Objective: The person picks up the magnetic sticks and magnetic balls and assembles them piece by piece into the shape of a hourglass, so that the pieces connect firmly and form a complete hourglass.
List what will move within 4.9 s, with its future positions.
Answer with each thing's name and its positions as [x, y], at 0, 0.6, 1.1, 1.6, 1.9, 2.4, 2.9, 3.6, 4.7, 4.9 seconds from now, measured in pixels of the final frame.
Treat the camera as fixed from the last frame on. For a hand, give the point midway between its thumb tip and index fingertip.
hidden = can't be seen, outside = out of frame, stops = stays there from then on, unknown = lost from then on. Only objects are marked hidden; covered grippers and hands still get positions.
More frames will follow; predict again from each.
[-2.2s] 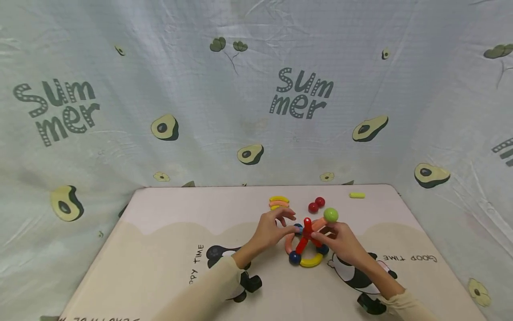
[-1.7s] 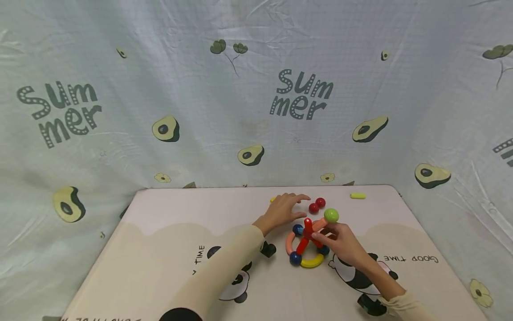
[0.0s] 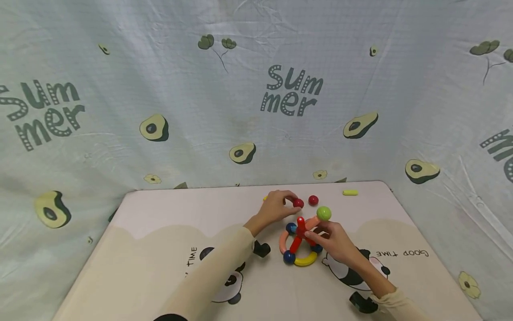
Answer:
red magnetic ball: [298, 203] [289, 205] [290, 210] [292, 210] [294, 211] stops
left hand: [296, 205] [285, 206] [283, 210] [287, 211] [289, 212] [289, 213] [290, 214] [271, 202] [265, 210] [264, 215]

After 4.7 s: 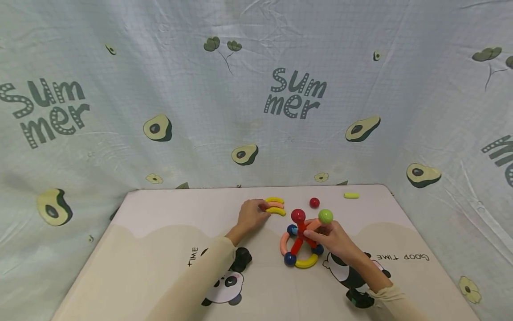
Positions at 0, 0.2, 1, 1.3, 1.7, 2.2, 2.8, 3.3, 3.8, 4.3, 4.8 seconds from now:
yellow curved magnetic stick: [276, 210] [275, 215] [277, 221] [279, 220] [286, 209] [294, 198] [299, 200] [299, 200] [300, 205] stops
left hand: [267, 211] [266, 216] [277, 220] [279, 221] [284, 210] [293, 194] [299, 197] [298, 198] [299, 204] stops

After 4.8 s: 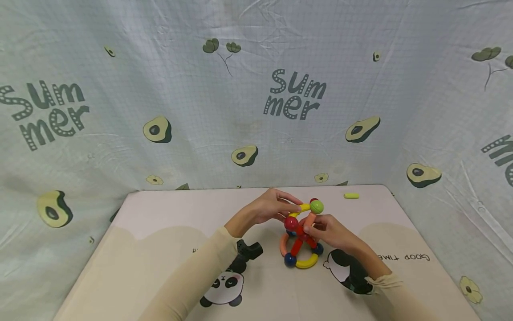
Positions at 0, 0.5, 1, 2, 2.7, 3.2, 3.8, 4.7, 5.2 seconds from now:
yellow curved magnetic stick: [299, 209] [298, 209] [292, 215] [287, 214] stops
short light green magnetic stick: [352, 195] [352, 195] [352, 195] [352, 195] [352, 195] [351, 196] [348, 194] [346, 199] [338, 204]
left hand: [298, 208] [296, 209] [289, 212] [282, 212] stops
right hand: [299, 227] [299, 228] [301, 231] [318, 226] [350, 196] [347, 195] [344, 194] [342, 199] [334, 202]

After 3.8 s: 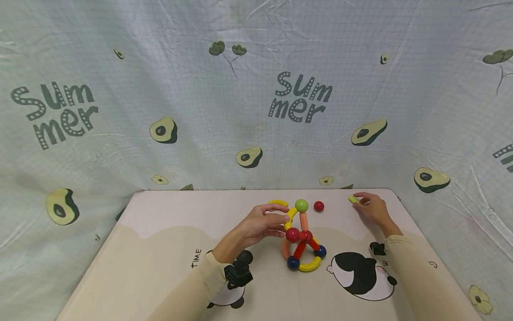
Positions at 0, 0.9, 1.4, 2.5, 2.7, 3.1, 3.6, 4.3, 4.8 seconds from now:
short light green magnetic stick: [354, 201] [352, 205] [343, 210] [316, 227] [315, 229] stops
right hand: [351, 201] [348, 206] [340, 208] [315, 228] [314, 228] [313, 229] [315, 230] [321, 211] [318, 207]

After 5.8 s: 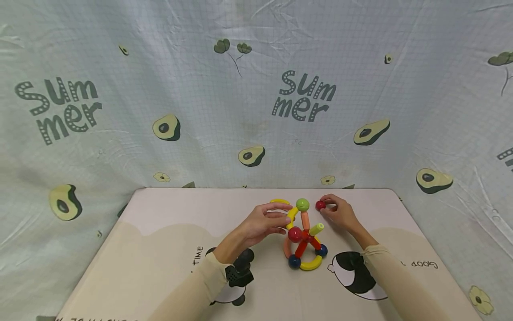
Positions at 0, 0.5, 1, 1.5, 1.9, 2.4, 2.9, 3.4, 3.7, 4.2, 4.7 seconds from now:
red magnetic ball: [321, 206] [324, 208] [327, 211] [329, 218] [328, 222] [326, 224] [324, 225] [319, 221] [314, 219] stops
right hand: [318, 205] [321, 208] [325, 212] [329, 220] [328, 223] [325, 225] [323, 228] [317, 224] stops

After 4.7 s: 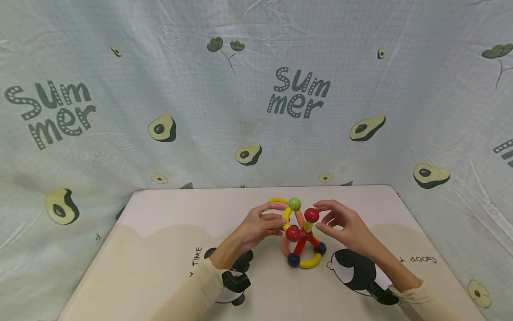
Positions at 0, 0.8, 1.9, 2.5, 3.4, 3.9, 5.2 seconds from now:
magnetic stick-and-ball structure with ring base: [304, 243] [304, 242] [284, 242] [262, 239] [258, 232] stops
red magnetic ball: [293, 234] [294, 233] [270, 233] [247, 231] [242, 224] stops
yellow curved magnetic stick: [286, 215] [286, 214] [264, 215] [243, 213] [236, 208] stops
short light green magnetic stick: [308, 226] [309, 226] [286, 225] [264, 223] [258, 215] stops
red magnetic ball: [311, 215] [312, 214] [288, 214] [266, 211] [259, 203] stops
left hand: [282, 213] [282, 212] [259, 214] [238, 212] [232, 207] stops
right hand: [313, 217] [307, 232] [283, 233] [263, 230] [259, 221] [275, 204] [278, 208]

